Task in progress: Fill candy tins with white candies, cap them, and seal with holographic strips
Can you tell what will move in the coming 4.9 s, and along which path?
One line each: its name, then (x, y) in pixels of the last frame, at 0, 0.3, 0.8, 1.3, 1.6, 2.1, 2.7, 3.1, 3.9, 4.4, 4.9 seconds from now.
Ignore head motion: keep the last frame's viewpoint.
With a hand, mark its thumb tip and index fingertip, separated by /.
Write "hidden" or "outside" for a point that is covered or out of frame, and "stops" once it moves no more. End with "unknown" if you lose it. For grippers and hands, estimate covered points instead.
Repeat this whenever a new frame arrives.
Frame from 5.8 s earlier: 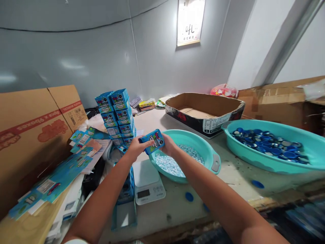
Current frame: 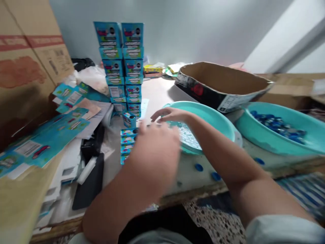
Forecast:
left hand: (171, 142)/(166, 133) (159, 127)/(154, 121) (158, 127)/(157, 125) (159, 120)/(157, 123) (159, 120)/(157, 123) (161, 121)/(157, 123) (164, 122)/(157, 122) stops

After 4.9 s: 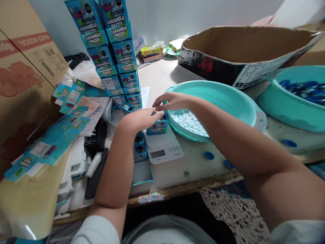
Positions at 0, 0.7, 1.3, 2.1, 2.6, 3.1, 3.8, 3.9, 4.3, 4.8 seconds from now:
blue rectangular candy tin: (158, 125) (158, 125) (159, 104) (162, 88) (164, 93) (163, 88) (169, 94) (168, 92) (169, 88) (167, 88)
left hand: (163, 112)/(157, 114) (168, 120)/(158, 113) (154, 111)/(156, 100) (159, 99)/(156, 82) (159, 101)/(159, 87) (158, 97)/(157, 81) (158, 101)/(164, 75) (158, 99)/(163, 74) (158, 97)/(162, 83) (157, 98)/(157, 84)
right hand: (155, 110)/(152, 110) (155, 111)/(152, 109) (159, 76)/(156, 87) (166, 79)/(160, 85) (169, 87)/(168, 90) unknown

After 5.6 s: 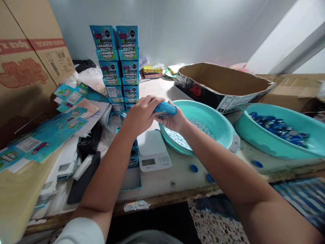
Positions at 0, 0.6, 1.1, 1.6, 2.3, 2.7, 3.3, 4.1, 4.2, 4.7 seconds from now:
blue rectangular candy tin: (164, 109) (164, 107) (164, 102) (161, 102) (162, 102) (161, 102) (153, 95) (119, 67) (116, 64) (146, 87)
left hand: (155, 109)/(164, 100) (155, 107)/(163, 96) (153, 106)/(160, 95) (151, 107)/(157, 95) (153, 107)/(156, 97) (153, 107)/(156, 97) (148, 101)/(148, 89) (119, 82)/(100, 63) (117, 81)/(97, 59) (147, 95)/(137, 84)
right hand: (163, 99)/(157, 103) (164, 99)/(157, 101) (166, 97)/(157, 102) (169, 93)/(156, 101) (176, 91)/(164, 97) (178, 91)/(166, 99) (158, 110)/(153, 114) (140, 144)/(138, 145) (140, 144)/(139, 145) (162, 112)/(165, 98)

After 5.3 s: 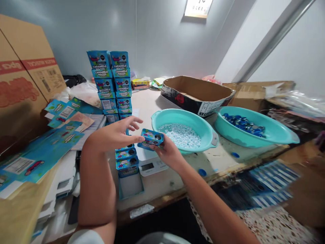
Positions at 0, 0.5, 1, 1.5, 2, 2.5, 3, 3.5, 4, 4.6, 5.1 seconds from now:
left hand: (146, 137)/(143, 124) (144, 131)/(139, 121) (147, 131)/(142, 123) (147, 130)/(142, 121) (151, 134)/(145, 127) (144, 132)/(139, 126) (143, 129)/(137, 125) (145, 130)/(138, 126) (132, 126)/(129, 124) (129, 126)/(126, 125) (138, 129)/(134, 127)
right hand: (150, 145)/(150, 136) (151, 143)/(147, 138) (153, 141)/(150, 134) stops

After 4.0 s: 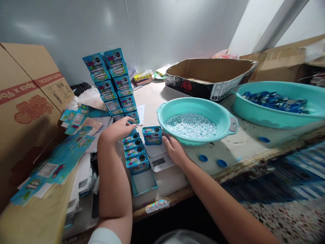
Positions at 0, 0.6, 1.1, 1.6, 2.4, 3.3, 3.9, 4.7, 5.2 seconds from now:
blue rectangular candy tin: (152, 136) (152, 136) (152, 136) (152, 136) (164, 120) (170, 120) (167, 120) (169, 120) (165, 121)
left hand: (136, 124)/(134, 123) (134, 125)/(131, 124) (143, 127)/(139, 125) (151, 133)/(148, 133) (158, 123)/(168, 109) (167, 121)/(167, 112) (166, 121)/(169, 114) (165, 119)/(173, 113) (166, 120)/(167, 114)
right hand: (162, 136)/(156, 133) (162, 136)/(157, 134) (162, 136)/(157, 133) (153, 141)/(154, 135) (168, 104)/(166, 108) unknown

